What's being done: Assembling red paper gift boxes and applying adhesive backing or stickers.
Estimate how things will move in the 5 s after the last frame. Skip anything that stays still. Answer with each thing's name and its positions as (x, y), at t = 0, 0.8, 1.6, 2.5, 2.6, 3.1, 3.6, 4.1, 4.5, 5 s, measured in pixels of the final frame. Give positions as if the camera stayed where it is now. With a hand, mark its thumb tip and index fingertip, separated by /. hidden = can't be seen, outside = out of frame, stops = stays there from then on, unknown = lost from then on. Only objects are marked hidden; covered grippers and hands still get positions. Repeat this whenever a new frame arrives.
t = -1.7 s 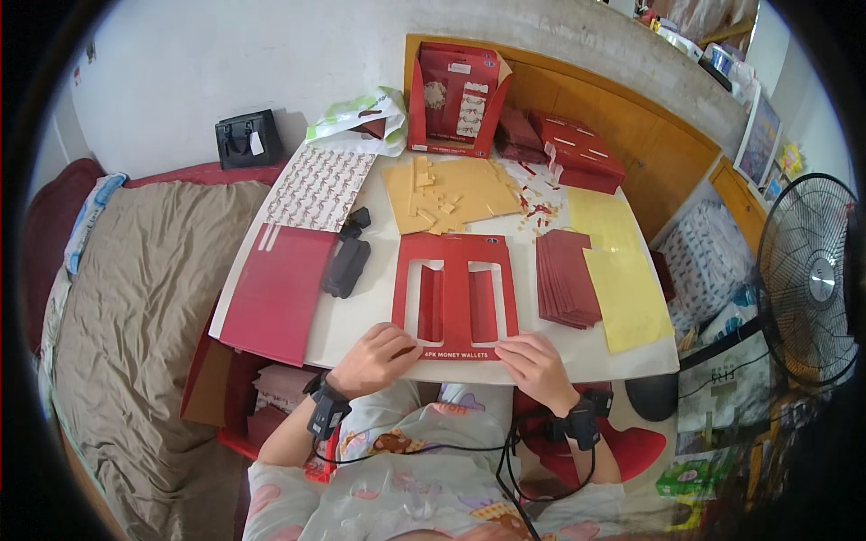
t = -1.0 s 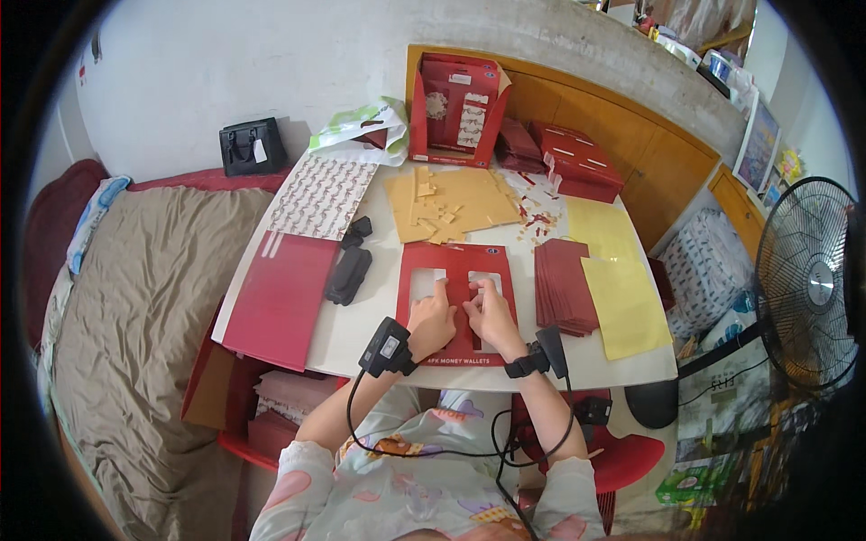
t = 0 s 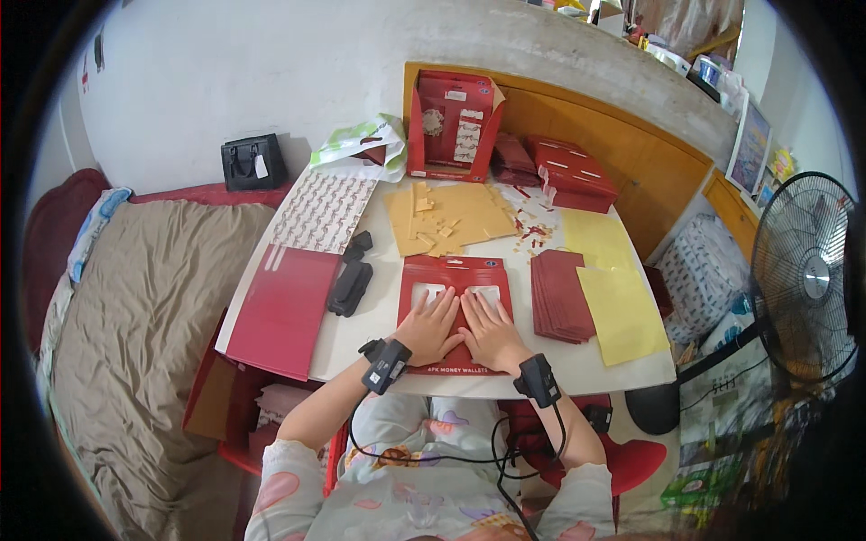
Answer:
yellow sticker backing sheet: (624, 312) (624, 312) (624, 312) (627, 318) (612, 321) (595, 330) (596, 329) (609, 311) stops
left hand: (460, 336)/(456, 296) (411, 302)/(400, 294) (461, 380)/(480, 344) (555, 338)/(557, 328) (555, 308)/(561, 309) (556, 292)/(560, 291) (551, 288)/(560, 291) (550, 295)/(560, 295) (548, 294)/(558, 297) (542, 293)/(554, 295)
right hand: (462, 331)/(467, 298) (505, 303)/(513, 297) (486, 380)/(475, 365) (605, 353)/(611, 342) (590, 363)/(595, 349) (560, 386)/(562, 369) (564, 351)/(570, 335) (566, 305)/(572, 292) (566, 304)/(568, 296) (560, 306)/(562, 298)

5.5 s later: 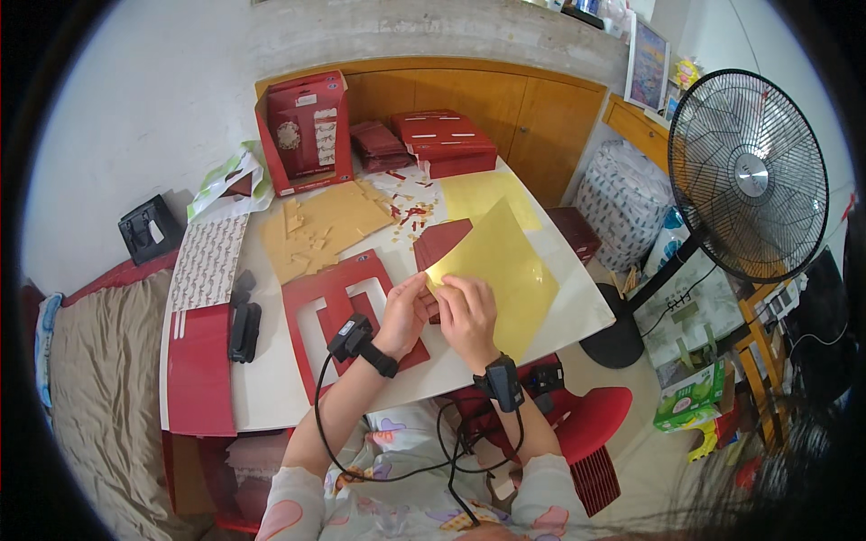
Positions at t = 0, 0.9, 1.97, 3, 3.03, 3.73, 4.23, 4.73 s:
yellow sticker backing sheet: (498, 273) (477, 291) (493, 304) (518, 271) stops
left hand: (418, 274)/(436, 277) (400, 267)/(421, 262) (414, 266)/(437, 266) (355, 390)/(352, 371) (357, 391)/(354, 372) (348, 392)/(355, 372) (332, 383)/(337, 362) (335, 381)/(341, 366)
right hand: (442, 295)/(443, 289) (448, 400)/(429, 405) (465, 391)/(448, 389) (464, 339)/(467, 306) (451, 348)/(451, 315) (381, 375)/(362, 334) (370, 367)/(351, 355) (379, 357)/(361, 343)

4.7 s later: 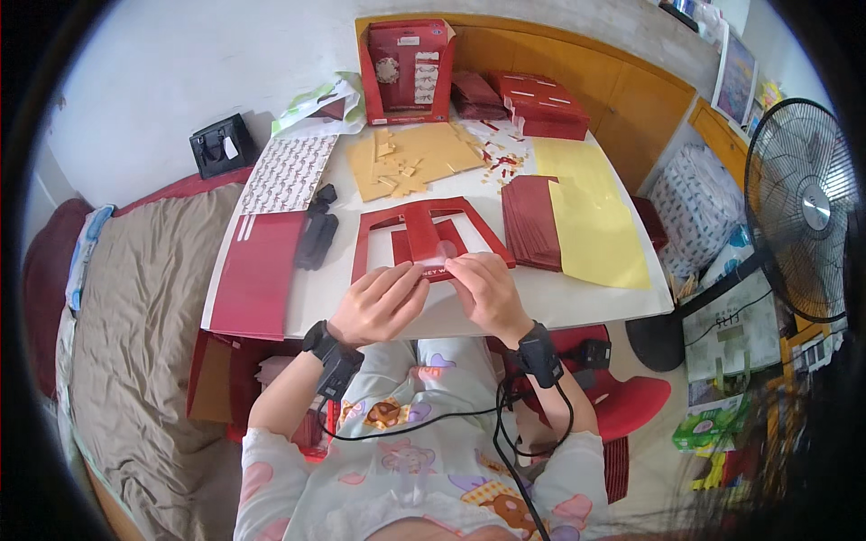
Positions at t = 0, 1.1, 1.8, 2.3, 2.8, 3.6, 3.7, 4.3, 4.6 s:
red windowed money wallet box: (424, 239) (419, 223) (425, 222) (420, 226) (416, 234) (413, 232) (411, 234) (414, 247) (415, 246)
left hand: (408, 297)/(420, 281) (406, 274)/(413, 264) (412, 274)/(419, 266) (408, 279)/(416, 265) (394, 286)/(405, 279) (402, 294)/(411, 279) (401, 294)/(409, 281) (404, 312)/(412, 299) (405, 311)/(410, 298)
right hand: (458, 283)/(447, 261) (443, 264)/(446, 258) (443, 256)/(448, 253) (428, 259)/(452, 243) (428, 267)/(451, 260) (425, 272)/(455, 276) (431, 268)/(456, 274) (551, 374)/(563, 366) (562, 397)/(560, 370)

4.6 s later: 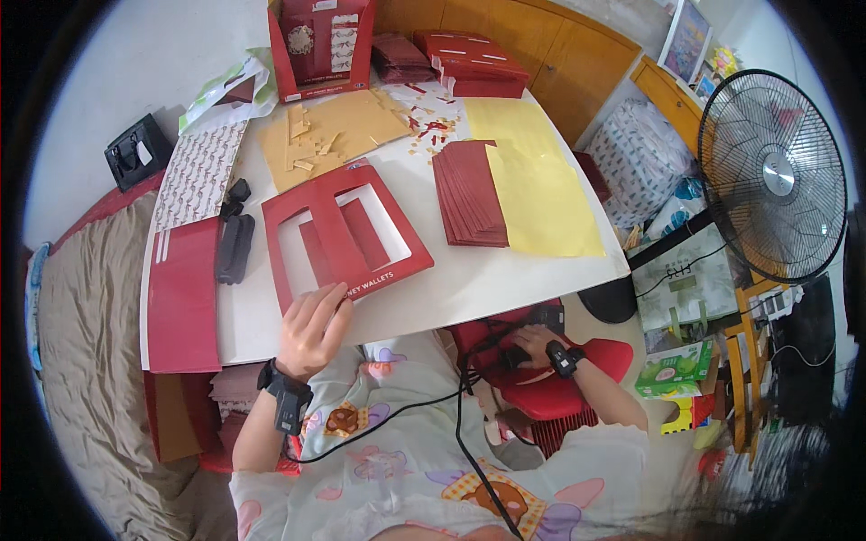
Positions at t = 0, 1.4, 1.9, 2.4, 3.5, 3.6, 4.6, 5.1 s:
red windowed money wallet box: (340, 237) (336, 232) (339, 232) (343, 239) (344, 244) (344, 245) (361, 255) (362, 252)
left hand: (339, 316)/(343, 302) (335, 316)/(339, 302) (334, 315)/(339, 302) (342, 317)/(348, 298) (356, 320)/(358, 297) (355, 321)/(357, 297) (356, 248)/(343, 257) (358, 257)/(343, 249)
right hand: (520, 366)/(513, 339) (538, 365)/(532, 337) (524, 343)/(524, 339) (484, 313)/(487, 312) (384, 312)/(384, 295) (385, 314)/(384, 296) (368, 248)/(381, 264) (374, 255)/(385, 255)

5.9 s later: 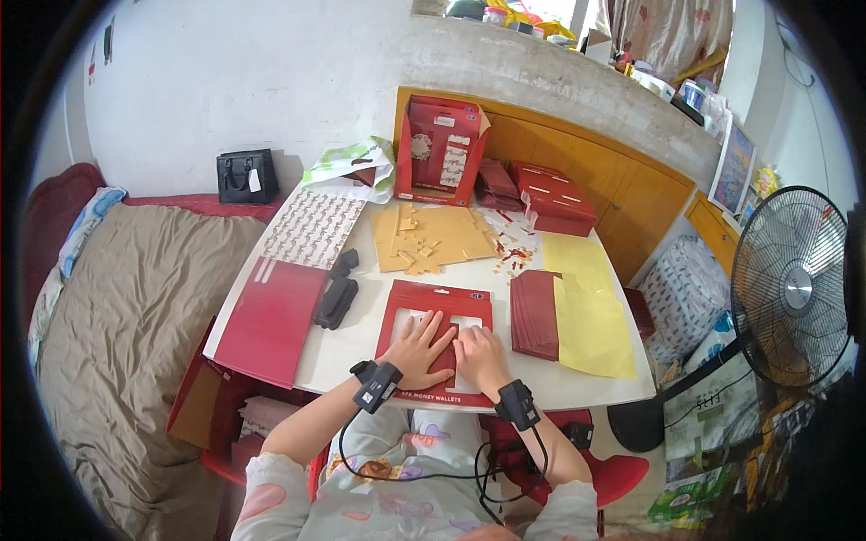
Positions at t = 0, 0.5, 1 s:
left hand: (449, 371)/(451, 326) (447, 365)/(451, 325) (415, 327)/(394, 292)
right hand: (458, 341)/(465, 340) (474, 344)/(477, 328) (479, 337)/(493, 311)

